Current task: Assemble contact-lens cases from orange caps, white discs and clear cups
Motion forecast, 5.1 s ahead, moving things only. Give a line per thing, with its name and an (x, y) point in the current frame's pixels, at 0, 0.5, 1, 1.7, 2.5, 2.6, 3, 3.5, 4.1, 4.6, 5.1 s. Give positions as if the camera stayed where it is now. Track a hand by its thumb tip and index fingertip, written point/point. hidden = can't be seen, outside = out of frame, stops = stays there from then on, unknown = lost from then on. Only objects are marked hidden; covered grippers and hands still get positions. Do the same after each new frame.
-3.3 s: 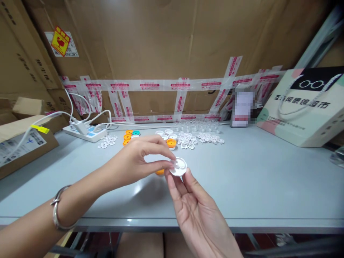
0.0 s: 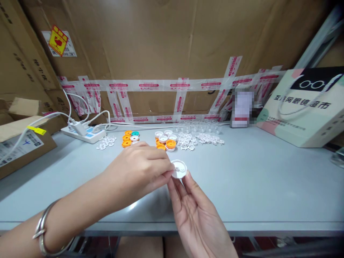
orange cap: (161, 172) (161, 172) (157, 168) (166, 160) (167, 161) (167, 161) (167, 161) (169, 162) (171, 165) stops
left hand: (174, 171)/(173, 173) (169, 171)/(176, 172) (160, 173)/(165, 168) (165, 168)/(172, 155) (166, 166)/(172, 157) (166, 166)/(172, 157) (166, 168)/(171, 157) (166, 168)/(172, 157) (168, 170)/(177, 160) (165, 169)/(176, 169) (169, 171)/(176, 163)
right hand: (182, 172)/(181, 163) (184, 172)/(183, 163) (186, 170)/(183, 164) (184, 166)/(178, 163) (180, 167)/(176, 162) (178, 167)/(176, 162) (178, 167)/(177, 164) (178, 167)/(176, 163) (180, 166)/(177, 163) (180, 169)/(174, 165) (182, 169)/(178, 163)

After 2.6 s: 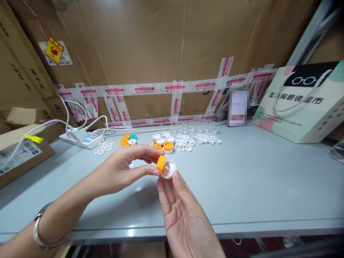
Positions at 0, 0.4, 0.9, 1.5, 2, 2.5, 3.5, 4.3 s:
orange cap: (161, 164) (161, 165) (163, 166) (165, 169) (164, 170) (166, 169) (170, 167) (173, 165)
left hand: (160, 170)/(166, 160) (160, 171)/(166, 160) (160, 171)/(166, 160) (162, 173)/(171, 163) (159, 173)/(170, 172) (163, 174)/(170, 166) (167, 169)/(179, 162) (173, 168)/(183, 163)
right hand: (173, 169)/(172, 165) (173, 170)/(172, 167) (172, 170)/(171, 166) (174, 169)/(172, 166) (173, 172)/(169, 168) (176, 171)/(172, 166) (179, 168)/(175, 163) (181, 166)/(176, 162)

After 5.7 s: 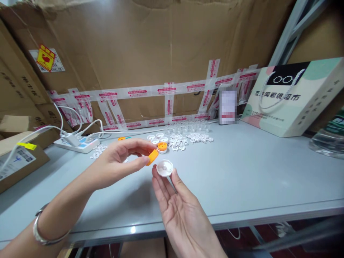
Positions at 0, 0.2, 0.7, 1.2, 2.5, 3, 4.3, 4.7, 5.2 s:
white round case base: (164, 168) (176, 170) (174, 178) (174, 178) (173, 180) (171, 174) (163, 173) (160, 173) (161, 175)
orange cap: (152, 157) (146, 168) (149, 178) hidden hidden (150, 176) (155, 168) (155, 169) (158, 171)
left hand: (151, 159)/(156, 151) (149, 174)/(152, 168) (167, 176)/(174, 179) (170, 178)/(173, 185) (165, 178)/(178, 180) (150, 181)/(157, 180) (153, 177)/(161, 162) (152, 176)/(159, 163) (152, 174)/(161, 167)
right hand: (171, 170)/(165, 164) (180, 173)/(176, 168) (180, 181)/(176, 175) (177, 182)/(173, 174) (175, 179)/(171, 171) (178, 177)/(173, 172) (168, 173)/(165, 168) stops

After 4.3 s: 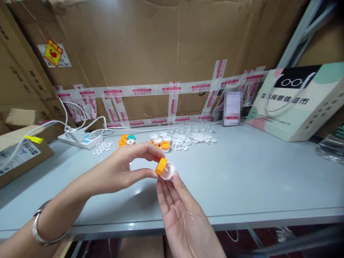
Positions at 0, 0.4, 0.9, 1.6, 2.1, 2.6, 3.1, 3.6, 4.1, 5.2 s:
white round case base: (168, 171) (165, 171) (165, 173) (163, 176) (159, 177) (157, 173) stops
left hand: (159, 175)/(167, 160) (157, 174)/(164, 161) (157, 172)/(166, 165) (164, 180)/(168, 173) (159, 179)/(163, 176) (162, 153)/(162, 148) (147, 139)/(148, 141) (148, 143)/(150, 146) (149, 144)/(151, 148) (154, 136)/(152, 134)
right hand: (173, 172)/(169, 166) (169, 170)/(167, 165) (171, 170)/(167, 166) (172, 168)/(166, 167) (172, 162)/(171, 158) (190, 131)/(188, 133) (199, 140)/(200, 140) (198, 139)/(200, 140) (194, 140)/(198, 139) (184, 121)/(187, 126)

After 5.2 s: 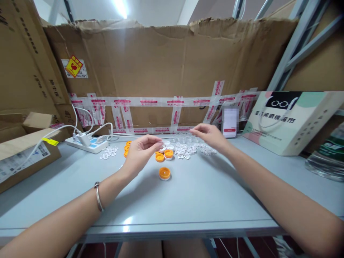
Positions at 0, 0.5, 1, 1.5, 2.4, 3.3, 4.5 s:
small white plastic holder: (161, 142) (164, 146) (165, 147) (165, 150) (162, 150) stops
white perforated disc: hidden (199, 146) (192, 141) (168, 157) (169, 149) (170, 150) (169, 152)
left hand: (164, 144)/(162, 143) (165, 148)/(166, 146) (167, 152)/(168, 145) (164, 153)/(167, 152) (166, 152)/(173, 147) (167, 155)/(175, 147) (167, 155)/(166, 151)
right hand: (188, 132)/(191, 136) (200, 148)/(197, 149) (191, 140)/(191, 142) (168, 157)/(163, 154) (171, 150)/(171, 148) (171, 151)/(169, 148) (171, 149)/(167, 147)

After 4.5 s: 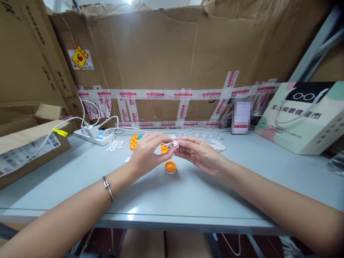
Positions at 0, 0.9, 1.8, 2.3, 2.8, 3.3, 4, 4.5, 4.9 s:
right hand: (178, 142)/(174, 140) (177, 144)/(175, 143) (179, 143)/(177, 142) (177, 143)/(176, 149) (208, 146)/(209, 144) (207, 141)/(205, 140) (197, 149)/(196, 145) (193, 154)/(195, 154) (192, 158)/(190, 156)

